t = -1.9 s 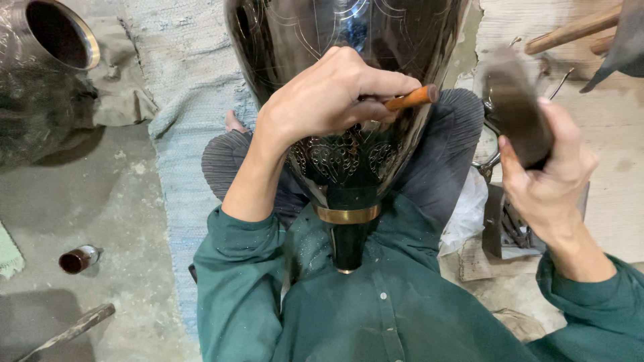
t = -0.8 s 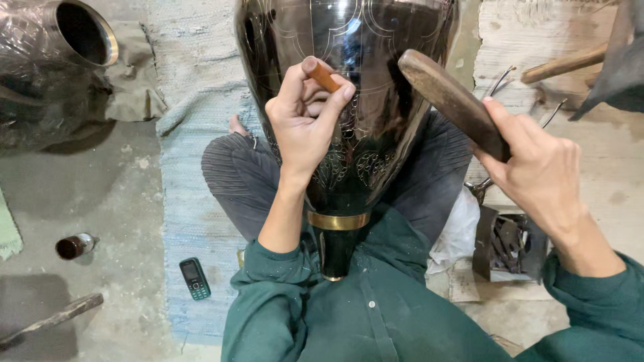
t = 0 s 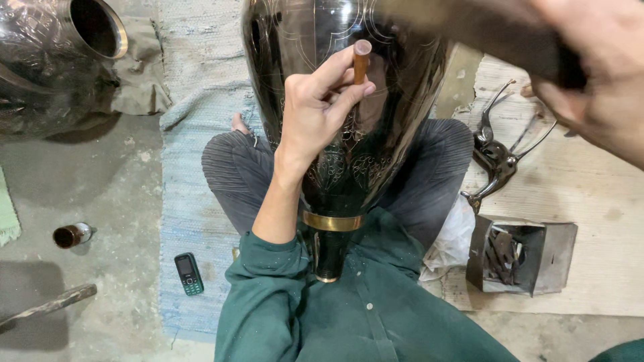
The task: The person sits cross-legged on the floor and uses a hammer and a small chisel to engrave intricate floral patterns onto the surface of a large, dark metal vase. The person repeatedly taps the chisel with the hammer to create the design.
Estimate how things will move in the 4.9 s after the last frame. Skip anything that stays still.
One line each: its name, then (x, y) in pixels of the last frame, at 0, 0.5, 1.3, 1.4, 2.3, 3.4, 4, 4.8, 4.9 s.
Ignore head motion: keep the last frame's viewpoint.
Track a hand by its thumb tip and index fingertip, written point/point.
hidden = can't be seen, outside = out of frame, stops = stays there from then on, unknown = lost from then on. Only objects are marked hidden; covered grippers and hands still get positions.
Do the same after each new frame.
small orange-handled chisel: (360, 64) (364, 69) (370, 77) (388, 70) (413, 83) (368, 65) (358, 74) (352, 84) (351, 85)
flat dark wooden mallet stick: (493, 30) (400, 67) (469, 59) (524, 55) (483, 127) (474, 50) (532, 43) (396, 85) (421, 85)
left hand: (368, 86)/(360, 42) (348, 94)/(329, 83) (383, 86)/(372, 62) (387, 93)/(395, 51) (395, 103)/(423, 69) (376, 80)/(372, 35) (366, 93)/(358, 49) (348, 106)/(333, 101) (348, 103)/(329, 94)
right hand: (522, 64)/outside (487, 54)/(427, 9) (543, 92)/(524, 27) (533, 103)/(545, 41) (491, 158)/(510, 126) (540, 82)/(535, 18) (531, 88)/(529, 28) (524, 74)/(462, 46) (524, 78)/(456, 45)

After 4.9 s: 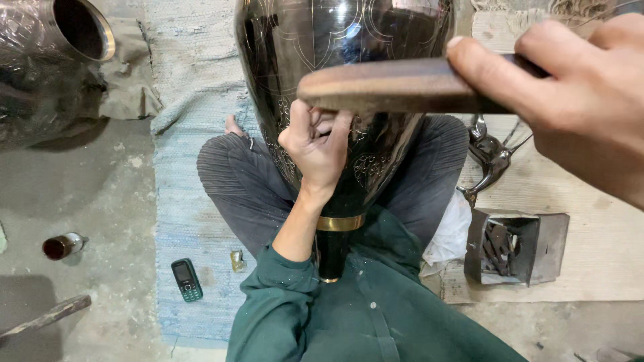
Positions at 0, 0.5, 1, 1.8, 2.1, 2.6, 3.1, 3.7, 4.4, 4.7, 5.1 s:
small orange-handled chisel: (350, 85) (347, 92) (407, 82) (418, 90) (385, 64) (365, 72) (352, 80) (357, 84) (365, 90) (367, 101) (326, 107)
flat dark wooden mallet stick: (423, 85) (419, 55) (502, 100) (505, 123) (477, 124) (472, 72) (474, 67) (444, 82) (483, 63) (468, 81) (453, 88)
left hand: (346, 103)/(327, 94) (360, 98)/(344, 84) (399, 105)/(420, 65) (400, 107)/(431, 78) (383, 89)/(395, 41) (374, 91)/(368, 43) (364, 93)/(350, 60) (363, 101)/(346, 92) (378, 101)/(369, 67) (376, 107)/(365, 92) (369, 111)/(361, 97)
right hand: (526, 78)/(459, 45) (532, 72)/(483, 20) (527, 131)/(551, 96) (496, 155)/(527, 133) (484, 158)/(498, 120) (537, 107)/(530, 54) (544, 97)/(521, 38) (536, 79)/(503, 34) (545, 100)/(530, 37) (543, 102)/(517, 41) (549, 88)/(504, 53)

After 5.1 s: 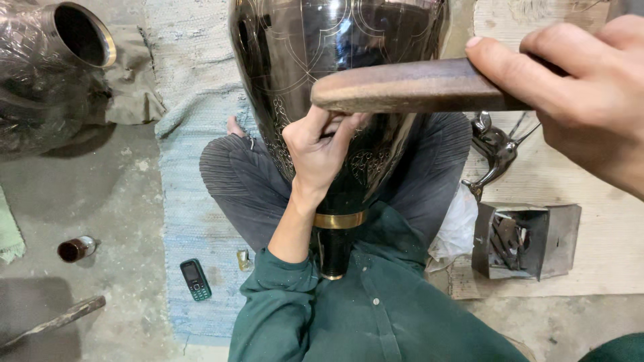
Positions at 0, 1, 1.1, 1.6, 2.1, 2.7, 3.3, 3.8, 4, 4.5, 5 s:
small orange-handled chisel: (316, 109) (235, 124) (237, 122) (247, 118) (453, 117) (458, 117) (452, 135) (448, 138) (450, 113) stops
flat dark wooden mallet stick: (433, 85) (426, 176) (417, 187) (405, 218) (417, 198) (440, 170) (520, 187) (471, 184) (473, 172) (507, 136) (534, 124)
left hand: (358, 112)/(349, 98) (261, 123)/(245, 121) (259, 124)/(244, 121) (272, 119)/(257, 114) (436, 137)/(467, 105) (441, 131)/(475, 104) (430, 144)/(465, 127) (430, 144)/(465, 132) (441, 130)/(470, 100) (441, 132)/(464, 102) (438, 132)/(457, 100)
right hand: (538, 78)/(486, 45) (412, 203)/(438, 170) (407, 207)/(429, 175) (404, 177)/(424, 149) (401, 214)/(421, 186) (425, 204)/(441, 193) (452, 191)/(470, 185) (450, 200)/(469, 193) (449, 202)/(466, 189) (511, 169)/(533, 152) (532, 155)/(550, 133)

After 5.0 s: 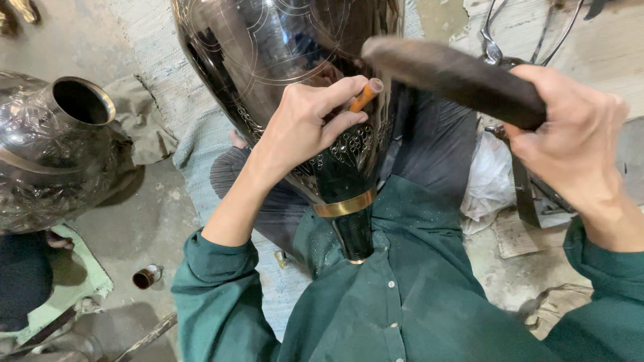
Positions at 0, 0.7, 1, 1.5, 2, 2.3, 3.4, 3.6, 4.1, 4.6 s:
small orange-handled chisel: (364, 97) (346, 99) (350, 103) (386, 106) (383, 102) (399, 124) (382, 92) (384, 93) (378, 94) (383, 106)
flat dark wooden mallet stick: (461, 80) (437, 91) (497, 53) (448, 106) (450, 97) (461, 144) (456, 138) (431, 130) (458, 119) (449, 127)
left hand: (367, 118)/(368, 80) (358, 112)/(348, 84) (360, 114)/(352, 92) (381, 122)/(393, 91) (379, 122)/(383, 91) (381, 138)/(402, 119) (374, 117)/(396, 83) (371, 114)/(396, 79) (368, 113)/(388, 76) (368, 121)/(389, 97)
right hand: (499, 104)/(511, 73) (480, 111)/(479, 82) (490, 106)/(499, 72) (476, 132)/(491, 104) (489, 127)/(500, 98) (439, 166)/(455, 156) (423, 174)/(439, 161) (425, 163)/(440, 140) (458, 142)/(482, 116) (458, 152)/(475, 126)

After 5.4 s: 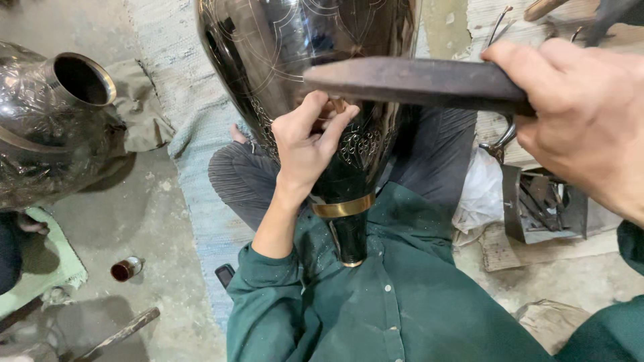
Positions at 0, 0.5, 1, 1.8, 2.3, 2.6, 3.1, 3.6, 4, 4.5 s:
small orange-handled chisel: (338, 105) (361, 95) (313, 112) (394, 111) (378, 103) (341, 112) (365, 111) (380, 98) (404, 117) (403, 125)
flat dark wooden mallet stick: (428, 83) (454, 69) (427, 96) (463, 126) (488, 79) (411, 85) (439, 108) (453, 101) (459, 147) (489, 157)
left hand: (356, 109)/(343, 97) (367, 112)/(364, 81) (335, 112)/(320, 103) (381, 126)/(402, 98) (375, 118)/(382, 91) (360, 116)/(347, 98) (369, 124)/(368, 95) (381, 120)/(391, 81) (388, 133)/(420, 104) (387, 137)/(417, 110)
right hand: (508, 91)/(492, 51) (502, 109)/(494, 63) (495, 129)/(496, 77) (470, 153)/(487, 133) (490, 119)/(506, 80) (489, 107)/(482, 60) (499, 137)/(492, 96) (470, 138)/(482, 116) (461, 168)/(482, 153) (451, 175)/(471, 159)

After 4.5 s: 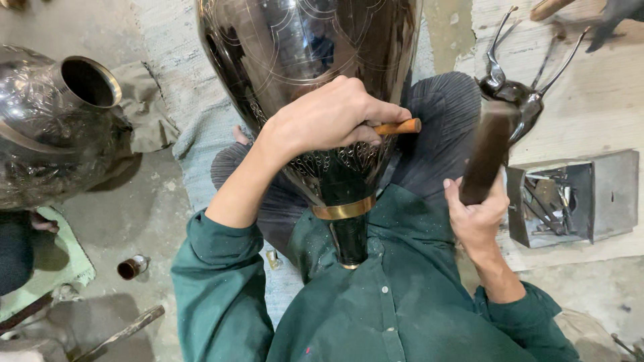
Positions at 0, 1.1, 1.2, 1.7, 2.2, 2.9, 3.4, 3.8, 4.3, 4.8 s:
small orange-handled chisel: (396, 128) (326, 107) (323, 106) (323, 104) (341, 111) (339, 113) (320, 128) (307, 138) (291, 150) hidden
flat dark wooden mallet stick: (486, 159) (450, 120) (447, 117) (545, 82) (515, 65) (507, 65) (387, 112) (331, 149) (358, 101) (360, 118)
left hand: (380, 140)/(410, 112) (334, 125)/(324, 94) (333, 123)/(321, 91) (335, 124)/(323, 86) (344, 131)/(343, 93) (341, 132)/(340, 95) (322, 133)/(310, 117) (311, 150)/(299, 144) (309, 141)/(293, 145) (312, 134)/(304, 126)
right hand: (447, 177)/(468, 161) (441, 161)/(461, 141) (442, 155)/(459, 129) (472, 130)/(500, 99) (466, 120)/(486, 87) (469, 128)/(477, 98) (478, 107)/(426, 63) (414, 111)/(348, 97) (456, 71)/(411, 58) (469, 85)/(396, 62)

